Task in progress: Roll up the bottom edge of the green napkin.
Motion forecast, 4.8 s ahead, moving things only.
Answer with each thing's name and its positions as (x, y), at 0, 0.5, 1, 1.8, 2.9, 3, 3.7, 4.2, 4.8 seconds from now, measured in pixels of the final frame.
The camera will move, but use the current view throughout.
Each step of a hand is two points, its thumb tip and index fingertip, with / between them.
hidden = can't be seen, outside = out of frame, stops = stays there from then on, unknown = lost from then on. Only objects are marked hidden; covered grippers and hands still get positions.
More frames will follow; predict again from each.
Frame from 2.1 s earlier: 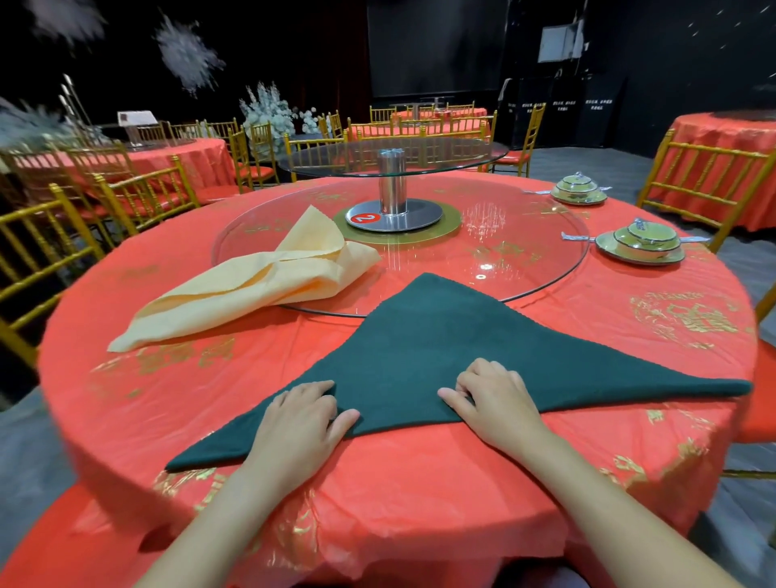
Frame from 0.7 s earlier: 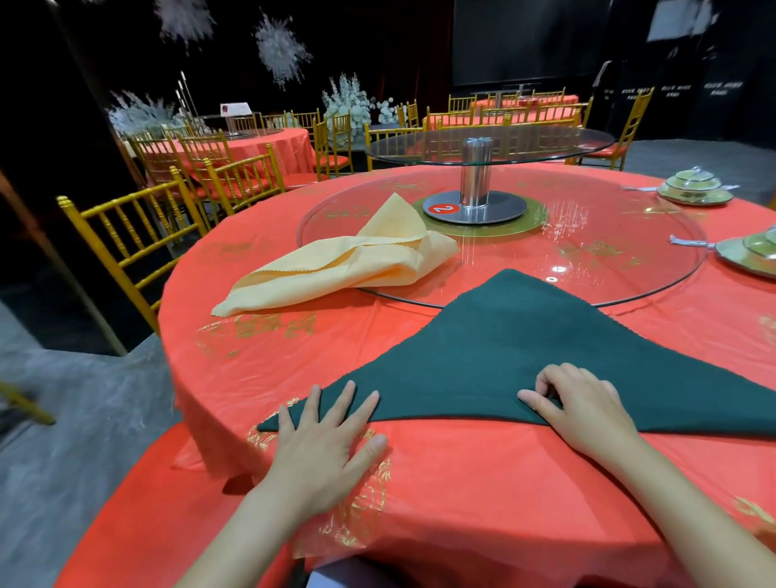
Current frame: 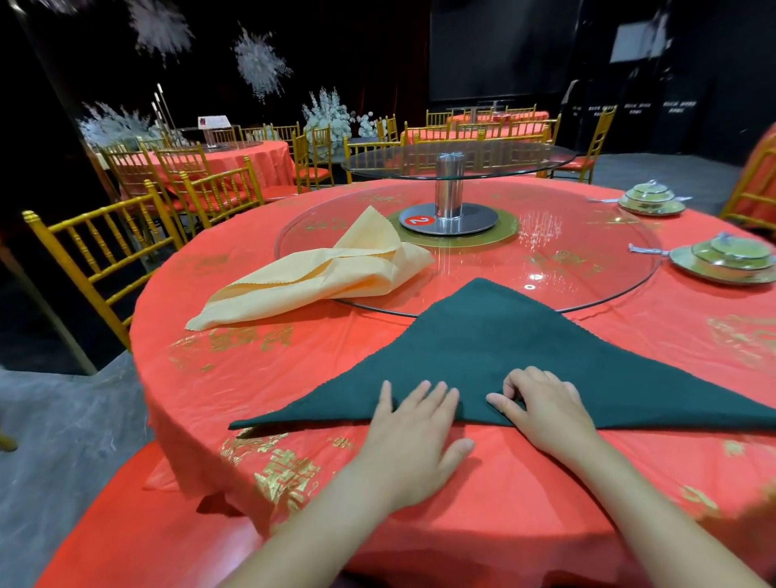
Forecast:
dark green cloth napkin: (481, 364) (490, 362) (492, 364) (493, 363) (498, 367) (493, 360) (496, 358) (497, 360) (502, 360)
left hand: (473, 439)/(455, 380) (467, 398)/(460, 393) (473, 422)/(462, 426) (455, 416)/(447, 419) (497, 411)/(504, 394) (534, 406)/(528, 377) (522, 402)/(513, 368) stops
right hand: (489, 392)/(510, 400) (521, 388)/(548, 404) (519, 391)/(550, 401) (579, 418)/(577, 423) (575, 410)/(574, 403) (576, 409)/(573, 401) (557, 413)/(547, 378) (671, 402)/(663, 374) (610, 389)/(610, 357)

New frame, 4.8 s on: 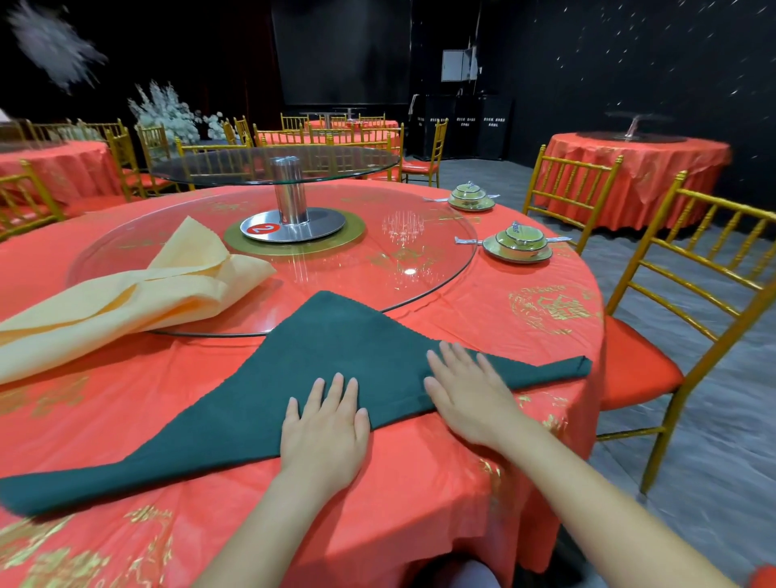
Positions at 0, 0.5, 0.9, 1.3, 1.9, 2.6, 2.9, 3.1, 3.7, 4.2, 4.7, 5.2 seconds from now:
dark green cloth napkin: (337, 366) (326, 367) (318, 381) (312, 382) (311, 383) (315, 381) (321, 380) (319, 379) (324, 380) (330, 381) (332, 374) (334, 381)
left hand: (360, 403)/(351, 370) (343, 405)/(342, 372) (258, 419)/(258, 383) (168, 445)/(180, 396) (97, 471)/(113, 420) (234, 466)/(242, 436) (287, 450)/(288, 437) (290, 445)/(288, 439) (267, 444)/(275, 443) (264, 421)/(278, 406) (338, 402)/(324, 373) (340, 403)/(324, 371)
right hand: (431, 372)/(432, 343) (363, 389)/(358, 363) (365, 388)/(357, 362) (365, 388)/(357, 362) (365, 388)/(357, 362) (362, 388)/(356, 363) (360, 387)/(356, 359) (354, 404)/(353, 388) (392, 413)/(396, 418) (389, 399)/(396, 394) (381, 397)/(386, 383) (406, 429)/(399, 395)

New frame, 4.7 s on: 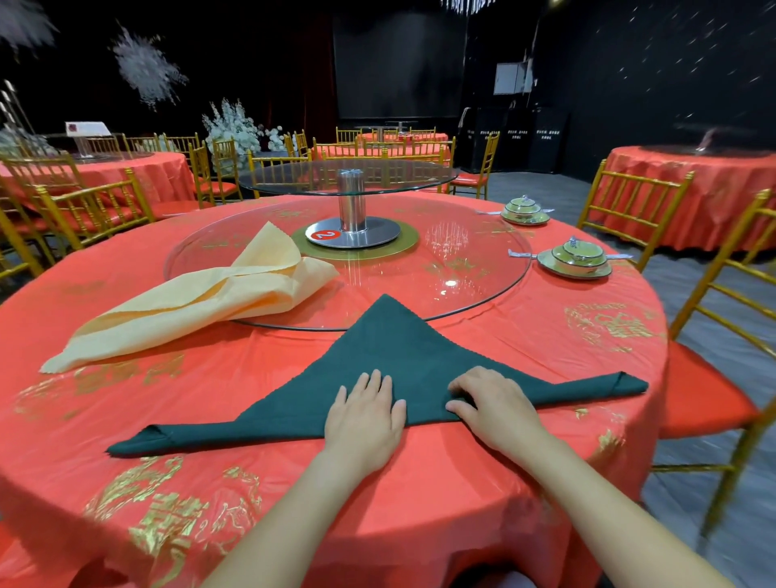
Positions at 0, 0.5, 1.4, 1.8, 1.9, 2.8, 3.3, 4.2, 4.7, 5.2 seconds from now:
left hand: (400, 397)/(386, 370) (401, 398)/(385, 368) (502, 414)/(490, 373) (501, 412)/(490, 373) (501, 412)/(490, 374) (406, 441)/(385, 388) (391, 437)/(380, 393) (241, 433)/(244, 397) (323, 428)/(320, 386) (351, 430)/(342, 439)
right hand: (440, 396)/(443, 384) (465, 427)/(456, 396) (531, 407)/(526, 379) (573, 394)/(570, 373) (578, 393)/(578, 373) (491, 411)/(494, 379) (403, 387)/(406, 358) (409, 392)/(407, 364) (407, 392)/(406, 364) (413, 417)/(407, 398)

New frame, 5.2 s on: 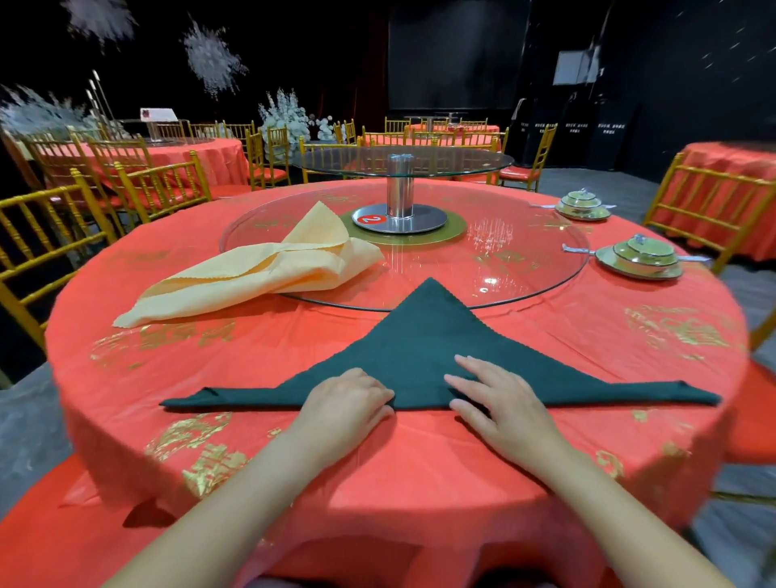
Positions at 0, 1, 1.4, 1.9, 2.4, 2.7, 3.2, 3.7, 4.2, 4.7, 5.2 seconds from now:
dark green cloth napkin: (430, 359) (428, 362) (432, 360) (433, 364) (435, 361) (434, 362) (434, 361) (427, 363) (420, 365) stops
left hand: (390, 407)/(380, 416) (416, 379)/(417, 355) (426, 377)/(415, 352) (420, 375)/(415, 348) (420, 375)/(414, 348) (420, 375)/(414, 347) (424, 378)/(416, 349) (402, 376)/(402, 349) (311, 378)/(315, 350) (261, 385)/(263, 355) (363, 389)/(364, 352)
right hand: (455, 401)/(448, 383) (470, 381)/(471, 380) (460, 371)/(465, 372) (510, 371)/(528, 346) (603, 372)/(623, 353) (632, 375)/(653, 359) (481, 365)/(492, 335) (450, 373)/(457, 344) stops

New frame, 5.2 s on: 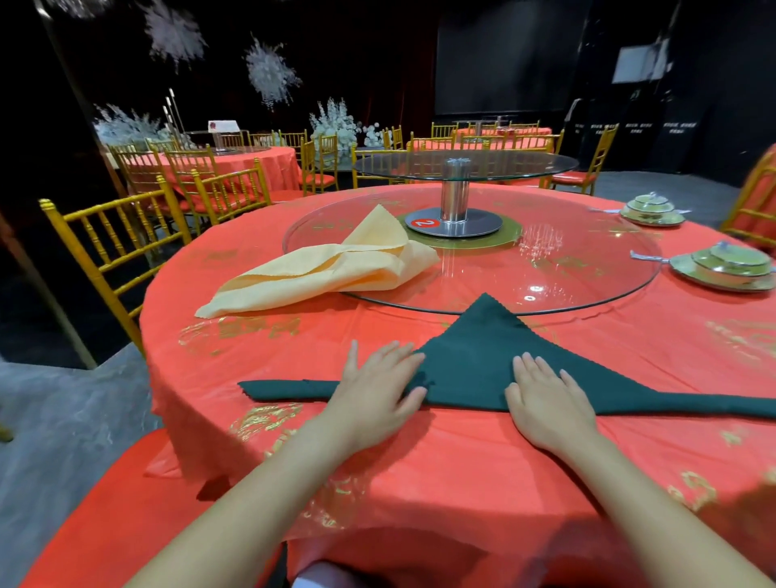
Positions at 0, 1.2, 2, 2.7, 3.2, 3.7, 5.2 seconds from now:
left hand: (429, 387)/(428, 351) (471, 397)/(475, 395) (479, 368)/(483, 359) (499, 380)/(481, 350) (499, 379)/(483, 349) (502, 380)/(484, 349) (451, 376)/(450, 349)
right hand: (515, 378)/(518, 348) (548, 405)/(546, 410) (545, 391)/(540, 384) (512, 373)/(529, 349) (595, 377)/(640, 365) (662, 379)/(722, 376) (521, 384)/(521, 352)

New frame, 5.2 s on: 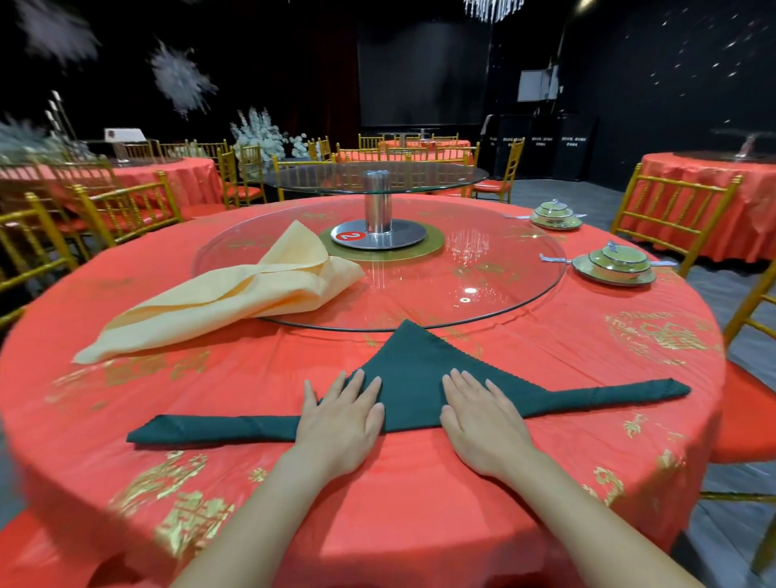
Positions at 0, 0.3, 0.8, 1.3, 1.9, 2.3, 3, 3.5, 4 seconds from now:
dark green cloth napkin: (411, 389) (405, 389) (403, 390) (404, 390) (414, 385) (416, 386) (426, 384) (421, 374) (422, 385)
left hand: (376, 399)/(375, 370) (324, 402)/(325, 372) (261, 409)/(262, 378) (325, 412)/(331, 381) (400, 424)/(401, 412) (394, 419)/(392, 426) (422, 381)/(422, 369) (435, 388)/(421, 359) (433, 388)/(420, 358)
right hand: (446, 399)/(445, 365) (447, 398)/(445, 365) (446, 397)/(444, 364) (443, 398)/(444, 365) (441, 395)/(431, 380) (442, 417)/(434, 414) (450, 400)/(448, 399) (446, 382)/(458, 365) (522, 382)/(537, 357)

